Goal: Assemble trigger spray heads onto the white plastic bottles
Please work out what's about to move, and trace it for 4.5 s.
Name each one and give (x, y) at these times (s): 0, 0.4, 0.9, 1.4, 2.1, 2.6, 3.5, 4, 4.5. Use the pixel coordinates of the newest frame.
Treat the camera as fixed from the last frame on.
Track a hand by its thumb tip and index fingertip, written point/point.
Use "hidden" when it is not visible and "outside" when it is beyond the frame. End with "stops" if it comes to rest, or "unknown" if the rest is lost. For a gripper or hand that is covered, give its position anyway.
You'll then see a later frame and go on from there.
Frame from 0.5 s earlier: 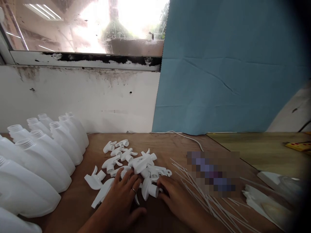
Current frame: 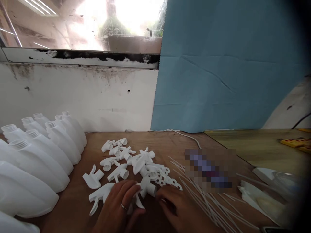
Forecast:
white trigger spray head: (136, 202) (140, 205) (144, 217) (141, 215) (143, 213) (149, 212) (148, 213) (145, 209) (144, 210)
thin translucent dip tube: hidden hidden hidden hidden hidden (189, 177) (202, 147) (163, 156) (148, 168)
small white ring gasket: (163, 200) (160, 194) (160, 193) (141, 213) (144, 207) (144, 207) (144, 210) (142, 206) hidden
left hand: (140, 206)/(140, 188) (146, 214)/(145, 205) outside/(152, 201) (149, 230)/(147, 204) (142, 219)/(146, 214) (142, 216)/(143, 212) (141, 217)/(148, 203) (139, 213)/(146, 200) (137, 214)/(146, 198)
right hand: (164, 201)/(158, 205) (159, 195)/(154, 188) (161, 192)/(158, 190) (151, 217)/(141, 220) (151, 219)/(141, 213) (180, 173)/(174, 170) (208, 136)/(209, 133) (147, 188)/(149, 196) (141, 198)/(144, 204)

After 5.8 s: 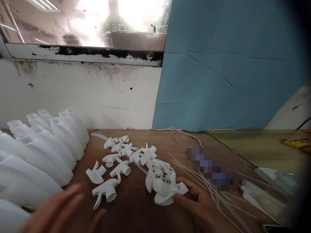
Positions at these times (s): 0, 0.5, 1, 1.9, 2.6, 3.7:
white trigger spray head: (170, 192) (199, 165) (207, 161) (211, 163) (180, 188) (182, 190)
white plastic bottle: (14, 216) (67, 195) (98, 183) (112, 173) (132, 198) (134, 202)
thin translucent dip tube: (129, 157) (154, 168) (175, 155) (173, 161) hidden hidden
right hand: (172, 193)/(171, 183) (205, 163)/(203, 162) (212, 159)/(205, 154) (210, 166)/(209, 161) (174, 191)/(171, 176) (175, 193)/(176, 175)

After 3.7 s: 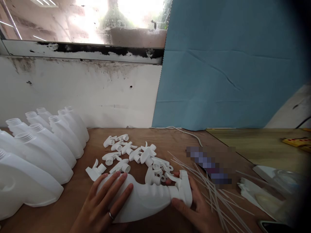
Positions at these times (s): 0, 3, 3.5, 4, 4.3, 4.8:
white trigger spray head: (182, 188) (176, 105) (170, 102) stops
white trigger spray head: (151, 176) (151, 176) (151, 176) (156, 180) (148, 191) (150, 195)
white plastic bottle: (134, 199) (168, 126) (163, 122) stops
small white ring gasket: (178, 194) (178, 194) (178, 194) (178, 194) (178, 193) (159, 187)
right hand: (175, 191)/(176, 174) (165, 126)/(169, 124) (161, 121)/(166, 118) (172, 141)/(172, 139) (183, 193)/(175, 189) (164, 191)/(160, 191)

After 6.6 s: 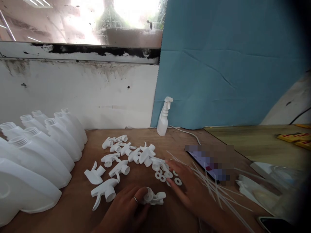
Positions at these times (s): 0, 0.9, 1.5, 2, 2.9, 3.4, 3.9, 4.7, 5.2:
white plastic bottle: (27, 186) (27, 186) (27, 186) (27, 186) (27, 186) (27, 186) (27, 186) (27, 186) (62, 177)
thin translucent dip tube: hidden (193, 176) (195, 175) (209, 190) (161, 159) (165, 156) (161, 158) (146, 154) (171, 156)
small white ring gasket: (148, 194) (149, 199) (150, 201) (149, 198) hidden hidden hidden hidden hidden
left hand: (146, 202)/(150, 193) (146, 206)/(151, 189) (147, 208)/(152, 198) (148, 206)/(152, 196) (148, 207)/(152, 196) (148, 207)/(152, 199) (147, 206)/(150, 200) (118, 200)/(126, 189) unknown
right hand: (171, 179)/(166, 162) (187, 168)/(184, 168) (183, 166)/(182, 165) (193, 161)/(190, 161) (146, 185)/(154, 197) (148, 190)/(155, 200) (147, 191)/(153, 199) (146, 202)/(144, 188) (158, 202)/(154, 193)

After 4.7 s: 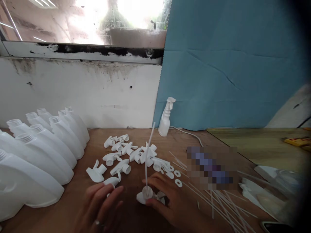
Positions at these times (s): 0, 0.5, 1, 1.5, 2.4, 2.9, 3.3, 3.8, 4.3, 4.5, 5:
white trigger spray head: (148, 196) (154, 195) (177, 170) (210, 165) (187, 175) (177, 186) (178, 185) (177, 185) (178, 185) (180, 186) (187, 188)
white plastic bottle: (29, 181) (62, 174) (86, 170) (103, 166) (125, 184) (133, 195) (133, 195) (132, 195) (133, 196) (133, 198) (136, 201)
thin translucent dip tube: (147, 154) (172, 156) (144, 165) (174, 164) (169, 177) hidden hidden hidden hidden hidden hidden
right hand: (147, 201)/(144, 187) (159, 202)/(155, 193) (184, 167)/(181, 161) (216, 153)/(206, 149) (192, 163)/(187, 162) (179, 174)/(174, 172) (171, 182)/(173, 175) (169, 187)/(173, 173) (170, 186)/(173, 170) (170, 189)/(174, 172) (179, 195)/(170, 172)

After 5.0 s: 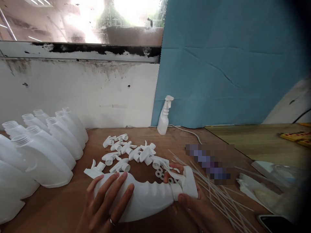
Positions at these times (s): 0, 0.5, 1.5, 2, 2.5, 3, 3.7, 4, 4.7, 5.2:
white trigger spray head: (185, 185) (190, 194) (205, 163) (182, 151) (160, 106) (158, 101) stops
white trigger spray head: (107, 190) (107, 190) (107, 190) (107, 190) (108, 185) (109, 186) (135, 199) (134, 199) (135, 210) (137, 212)
white plastic bottle: (135, 199) (138, 204) (147, 184) (143, 181) (154, 125) stops
small white ring gasket: hidden hidden hidden hidden (158, 174) (158, 174) (158, 174) (158, 174) (138, 206) (138, 205)
left hand: (128, 209)/(132, 188) (133, 222)/(135, 192) (117, 199)/(111, 178) (119, 216)/(128, 202) (112, 190)/(121, 185) (113, 184)/(117, 180) (131, 214)/(141, 205) (130, 208)/(137, 193) (135, 216)/(138, 197) (138, 218)/(139, 207)
right hand: (178, 192)/(169, 170) (180, 188)/(172, 184) (196, 165)/(191, 158) (157, 171)/(155, 169) (154, 125)/(158, 121) (152, 123)/(156, 120) (163, 178)/(161, 175) (162, 175)/(159, 175) (151, 212)/(139, 211) (146, 215)/(137, 207)

